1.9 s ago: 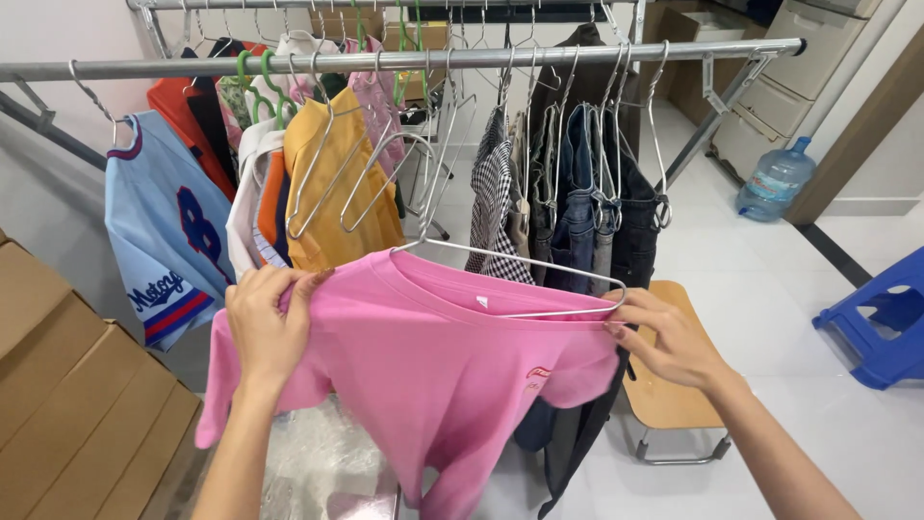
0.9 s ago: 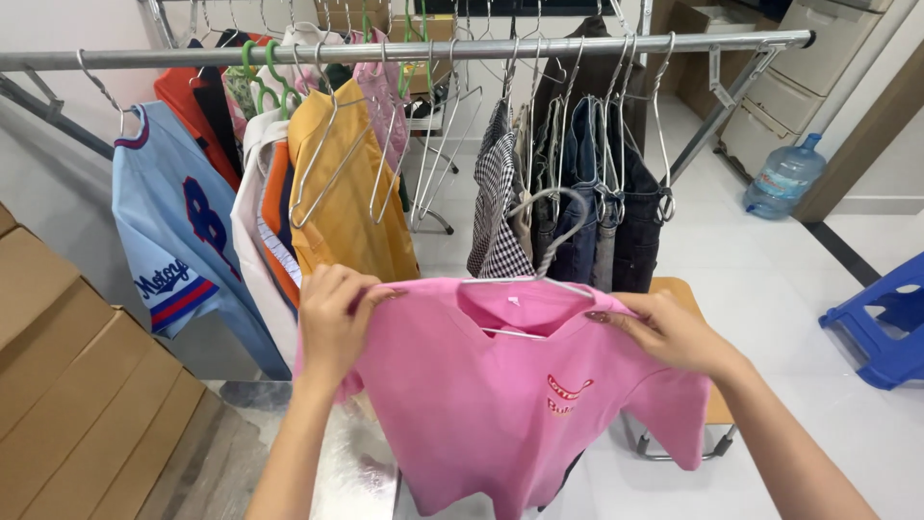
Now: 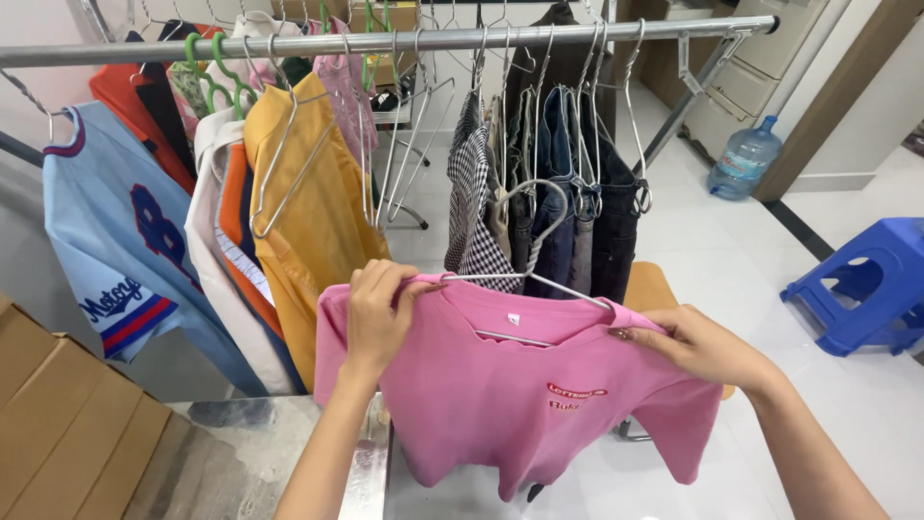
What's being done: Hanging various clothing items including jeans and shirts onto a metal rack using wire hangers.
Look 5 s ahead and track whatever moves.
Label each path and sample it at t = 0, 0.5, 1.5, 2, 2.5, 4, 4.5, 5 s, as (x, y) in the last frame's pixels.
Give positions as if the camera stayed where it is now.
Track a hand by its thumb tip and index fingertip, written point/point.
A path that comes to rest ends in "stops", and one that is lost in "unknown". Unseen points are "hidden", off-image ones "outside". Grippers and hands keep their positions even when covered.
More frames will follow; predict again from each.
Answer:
pink T-shirt: (513, 378) (491, 386) (455, 226) (478, 263) stops
silver wire hanger: (525, 300) (467, 288) (474, 126) (478, 100) stops
left hand: (427, 278)/(418, 282) (402, 238)/(385, 216) (439, 230)/(431, 226) (398, 268)/(400, 255) outside outside outside outside
right hand: (628, 332)/(604, 343) (538, 377)/(505, 344) (470, 191)/(466, 175) (475, 225)/(472, 172) (364, 422)/(333, 399) outside outside outside

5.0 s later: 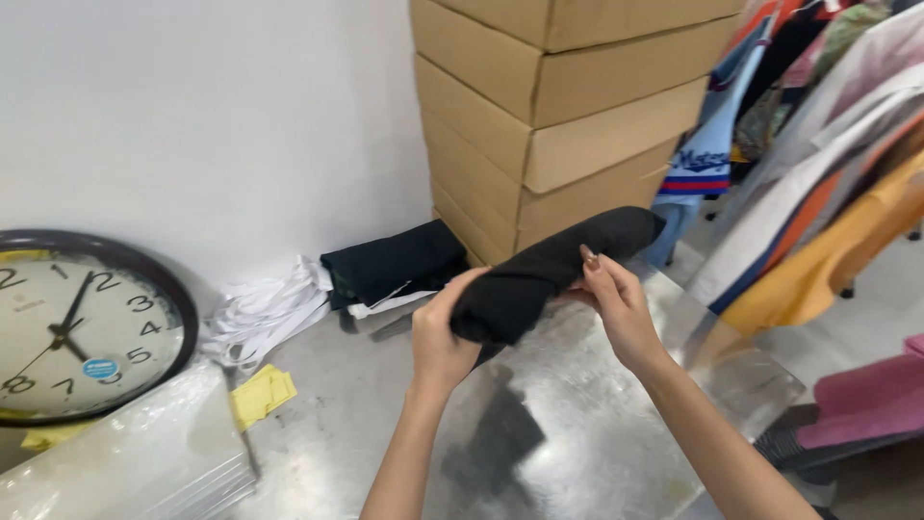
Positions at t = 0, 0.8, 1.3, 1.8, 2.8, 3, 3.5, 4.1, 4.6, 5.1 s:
black Supreme T-shirt: (549, 274) outside outside outside outside outside outside outside outside outside
left hand: (483, 302)/(494, 271) (871, 342)/(823, 332) outside outside outside outside outside outside outside outside
right hand: (589, 262)/(568, 274) (912, 467)/outside outside outside outside outside outside outside outside outside

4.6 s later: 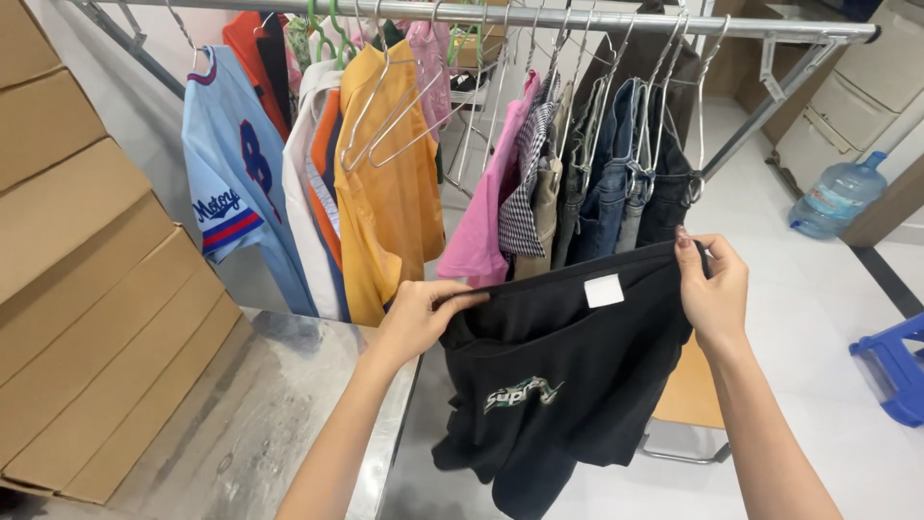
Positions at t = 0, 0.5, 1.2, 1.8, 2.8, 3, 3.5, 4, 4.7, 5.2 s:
black Supreme T-shirt: (556, 376) (440, 313) (424, 279) (433, 300) (477, 352) (463, 354) (443, 328) (449, 330) (495, 359) (520, 359)
silver wire hanger: hidden (489, 104) (514, 102) (543, 153) (556, 286) (559, 289) (552, 248) (459, 238) (532, 272) (573, 261)
left hand: (475, 298)/(485, 291) (453, 205)/(459, 199) (426, 189)/(430, 182) (428, 194)/(430, 185) (496, 238)/(503, 202) (463, 220)/(447, 218) (455, 196)/(436, 197) (370, 211)/(359, 216) (451, 252)/(438, 250) (421, 240)/(410, 221)
right hand: (684, 233)/(677, 243) (488, 161)/(487, 126) (506, 154)/(497, 140) (589, 208)/(566, 206) (675, 378)/(669, 410) (703, 382)/(686, 413) (569, 345)/(544, 337) (622, 318)/(630, 314) (613, 289)/(610, 273) (649, 269)/(644, 265)

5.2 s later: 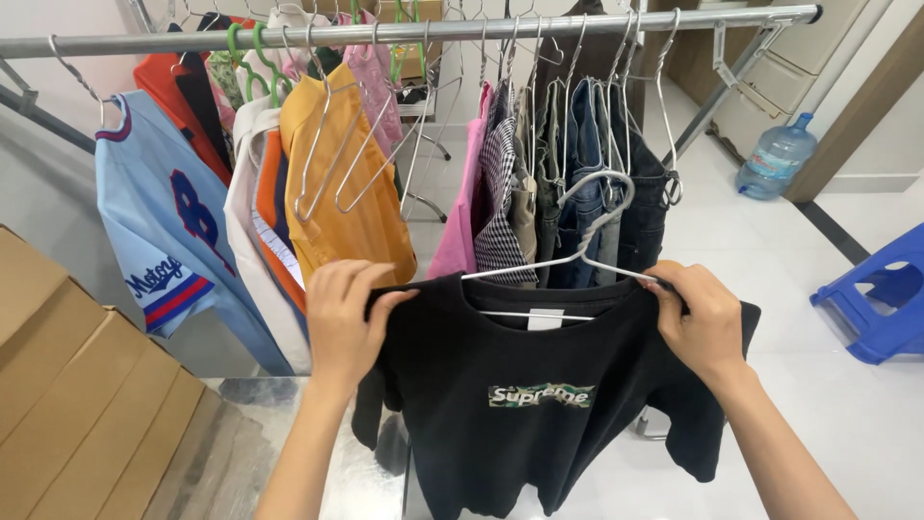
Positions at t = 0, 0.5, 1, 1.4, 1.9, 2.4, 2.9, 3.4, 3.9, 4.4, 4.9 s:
black Supreme T-shirt: (534, 397) (530, 400) (509, 397) (464, 351) (438, 360) (443, 345) (471, 279) (458, 251) (455, 269) stops
silver wire hanger: (575, 285) (539, 314) (477, 286) (467, 222) (437, 235) (454, 234) (479, 150) (472, 118) (464, 105) (464, 105) hidden
left hand: (404, 284)/(389, 266) (445, 280)/(448, 283) (404, 231)/(374, 204) (425, 223)/(421, 220) (426, 211)/(435, 211) (436, 227)/(456, 208) (435, 206)/(447, 211) (440, 210)/(450, 216) (443, 227)/(445, 218) (415, 306)/(427, 293) outside/(247, 506)
right hand: (648, 276)/(643, 273) (642, 374)/(643, 387) (526, 346)/(518, 354) (460, 292)/(455, 290) (437, 305)/(440, 311) (452, 303)/(450, 305) (477, 204)/(470, 203) (471, 166)/(466, 169) (465, 168)/(476, 152) (505, 272)/(484, 261) (410, 398)/(381, 387)

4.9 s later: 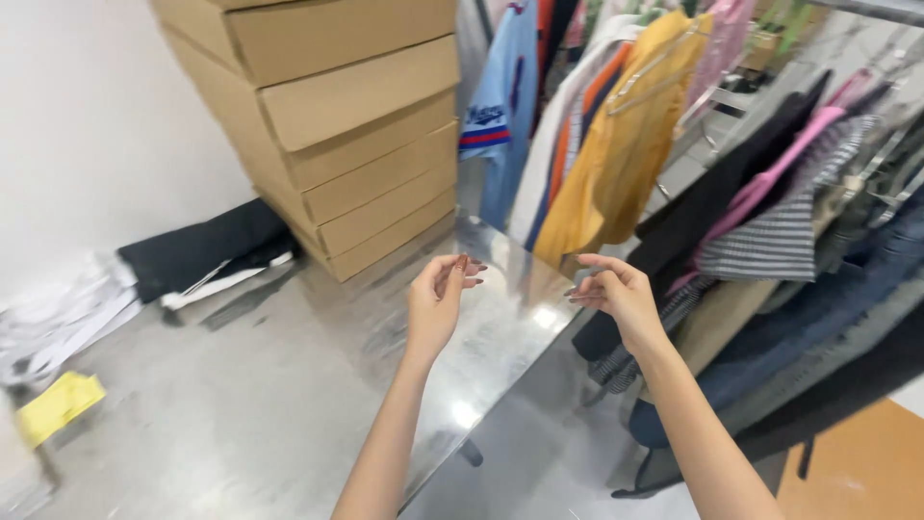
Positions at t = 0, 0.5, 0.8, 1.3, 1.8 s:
dark green folded garment: (205, 248) (205, 248) (205, 248) (251, 245) (253, 231)
left hand: (465, 262)/(472, 256) (261, 322)/(267, 316) (228, 334)/(223, 331) (192, 335)/(186, 335) (181, 325)/(182, 328)
right hand: (595, 278)/(578, 259) (390, 291)/(374, 286) (313, 284)/(304, 284) (264, 243)/(290, 262) (264, 230)/(272, 223)

